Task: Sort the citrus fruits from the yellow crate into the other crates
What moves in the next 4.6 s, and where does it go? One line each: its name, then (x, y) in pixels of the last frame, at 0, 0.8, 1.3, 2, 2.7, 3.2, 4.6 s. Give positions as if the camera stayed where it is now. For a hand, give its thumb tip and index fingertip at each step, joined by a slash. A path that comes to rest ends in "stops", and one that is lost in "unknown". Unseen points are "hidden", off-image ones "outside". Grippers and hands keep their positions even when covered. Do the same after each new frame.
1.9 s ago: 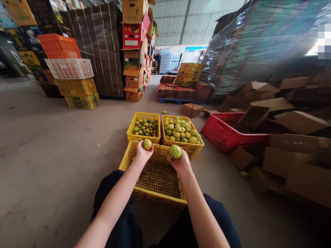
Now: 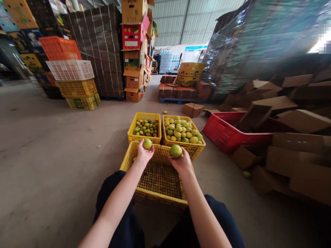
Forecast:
small yellow-green citrus fruit: (147, 144) (149, 145) (162, 149) (162, 148) (147, 145) (145, 141) (152, 140)
large green citrus fruit: (176, 151) (172, 152) (179, 154) (181, 156) (174, 152) (168, 146) (164, 146)
left hand: (144, 139)/(148, 140) (146, 141)/(151, 141) (161, 142)/(166, 144) (160, 143)/(167, 145) (143, 142)/(145, 140) (142, 138)/(146, 141) (147, 139)/(152, 138)
right hand: (180, 148)/(177, 148) (176, 146)/(172, 148) (179, 148)/(176, 148) (186, 151)/(180, 151) (179, 149)/(175, 145) (173, 144)/(169, 143) (165, 145)/(164, 143)

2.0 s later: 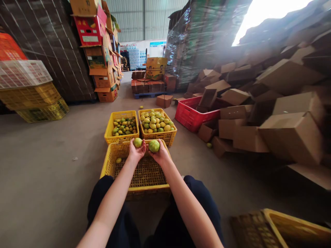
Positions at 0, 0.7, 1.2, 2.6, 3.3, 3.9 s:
small yellow-green citrus fruit: (138, 143) (122, 144) (120, 140) (125, 138) stops
large green citrus fruit: (154, 146) (147, 144) (142, 140) (138, 141) (139, 141) (145, 142)
left hand: (135, 139)/(141, 139) (118, 142)/(120, 139) (115, 138)/(120, 140) (120, 138)/(125, 136) (120, 140)/(123, 136) (119, 136)/(124, 135)
right hand: (158, 140)/(152, 142) (151, 140)/(147, 137) (146, 137)/(142, 137) (139, 139)/(138, 138) (140, 138)/(137, 138) (148, 134)/(140, 140)

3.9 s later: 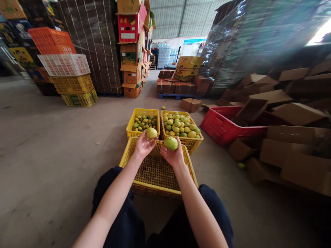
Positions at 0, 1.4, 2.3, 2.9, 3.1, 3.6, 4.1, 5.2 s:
small yellow-green citrus fruit: (152, 133) (147, 142) (147, 144) (147, 140) (146, 140) (147, 139) stops
large green citrus fruit: (171, 143) (163, 142) (162, 144) (165, 144) stops
left hand: (146, 132)/(151, 132) (143, 134)/(148, 135) (145, 136)/(146, 136) (143, 136)/(144, 134) (142, 135)/(143, 133) (143, 134)/(148, 133) (144, 133)/(148, 134) (147, 133)/(152, 134)
right hand: (176, 136)/(167, 141) (165, 141)/(165, 138) (159, 151)/(163, 137) (169, 137)/(160, 145) (171, 137)/(161, 145) (167, 137)/(159, 142) (163, 139)/(161, 142) (157, 145)/(164, 142)

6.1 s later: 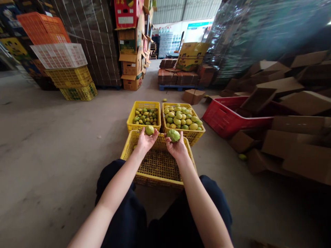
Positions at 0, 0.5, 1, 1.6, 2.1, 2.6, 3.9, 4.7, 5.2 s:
small yellow-green citrus fruit: (149, 130) (149, 134) (157, 134) (166, 142) (160, 140) (169, 139) (165, 140) (167, 142) (165, 143)
large green citrus fruit: (174, 136) (170, 137) (173, 139) (166, 135) (152, 133) (150, 136) (148, 133) (146, 135) (140, 135)
left hand: (146, 127)/(152, 127) (147, 128)/(153, 128) (155, 128)/(160, 126) (163, 133)/(164, 130) (146, 130)/(154, 130) (145, 131)/(148, 128) (144, 127)/(147, 128) (142, 130)/(145, 128) (135, 129)/(137, 129)
right hand: (181, 131)/(170, 130) (175, 130)/(170, 133) (176, 130)/(170, 132) (171, 129)/(166, 129) (152, 139)/(155, 136) (168, 129)/(168, 133) (164, 133)/(165, 135) (169, 135)/(165, 138) (164, 136)/(164, 137)

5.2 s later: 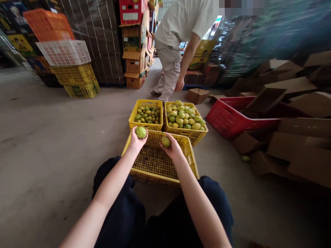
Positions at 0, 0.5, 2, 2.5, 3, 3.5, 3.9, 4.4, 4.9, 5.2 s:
small yellow-green citrus fruit: (166, 141) (165, 141) (166, 142) (166, 142) (166, 142) (164, 142) (166, 142) (169, 140) (164, 135) (161, 132)
large green citrus fruit: (141, 132) (143, 132) (142, 132) (143, 131) (143, 132) (143, 132) (141, 130) (146, 134) (164, 138) (163, 140)
left hand: (136, 126)/(138, 127) (139, 126)/(141, 126) (138, 126)/(139, 127) (139, 130)/(142, 126) (139, 128)/(141, 127) (138, 128)/(140, 127) (137, 126)/(141, 126) (145, 128)/(145, 126) (163, 130)/(164, 131) (157, 127)/(164, 128)
right hand: (165, 134)/(165, 136) (165, 133)/(165, 135) (166, 132)/(166, 135) (170, 135)/(164, 137) (167, 134)/(164, 137) (163, 135)/(164, 136) (165, 134)/(164, 137) (169, 132)/(169, 133) (157, 141)/(162, 129) (157, 142)/(160, 132)

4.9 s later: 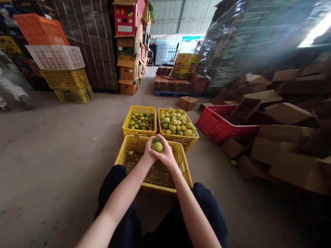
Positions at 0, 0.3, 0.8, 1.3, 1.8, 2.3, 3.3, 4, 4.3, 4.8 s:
small yellow-green citrus fruit: (157, 142) (154, 139) (150, 138) (137, 137) (133, 138) (136, 139) (143, 139) (152, 138) (156, 141) (155, 141)
large green citrus fruit: (158, 146) (157, 148) (171, 145) (172, 147) (166, 147) (166, 148) (165, 146) (168, 145) (170, 145) (172, 145)
left hand: (156, 137)/(158, 138) (151, 135)/(157, 135) (147, 133)/(150, 132) (136, 130)/(139, 132) (129, 131)/(130, 132) (131, 134)/(133, 134) (140, 135)/(143, 134) (149, 136)/(151, 134) (153, 135)/(155, 136) (153, 135)/(154, 137)
right hand: (151, 150)/(155, 136) (151, 150)/(153, 140) (164, 144)/(171, 138) (176, 142)/(174, 141) (168, 138)/(169, 141) (166, 140)/(167, 142) (167, 140)/(163, 142) (167, 140)/(168, 139) (166, 142)/(168, 139) (174, 140)/(172, 141)

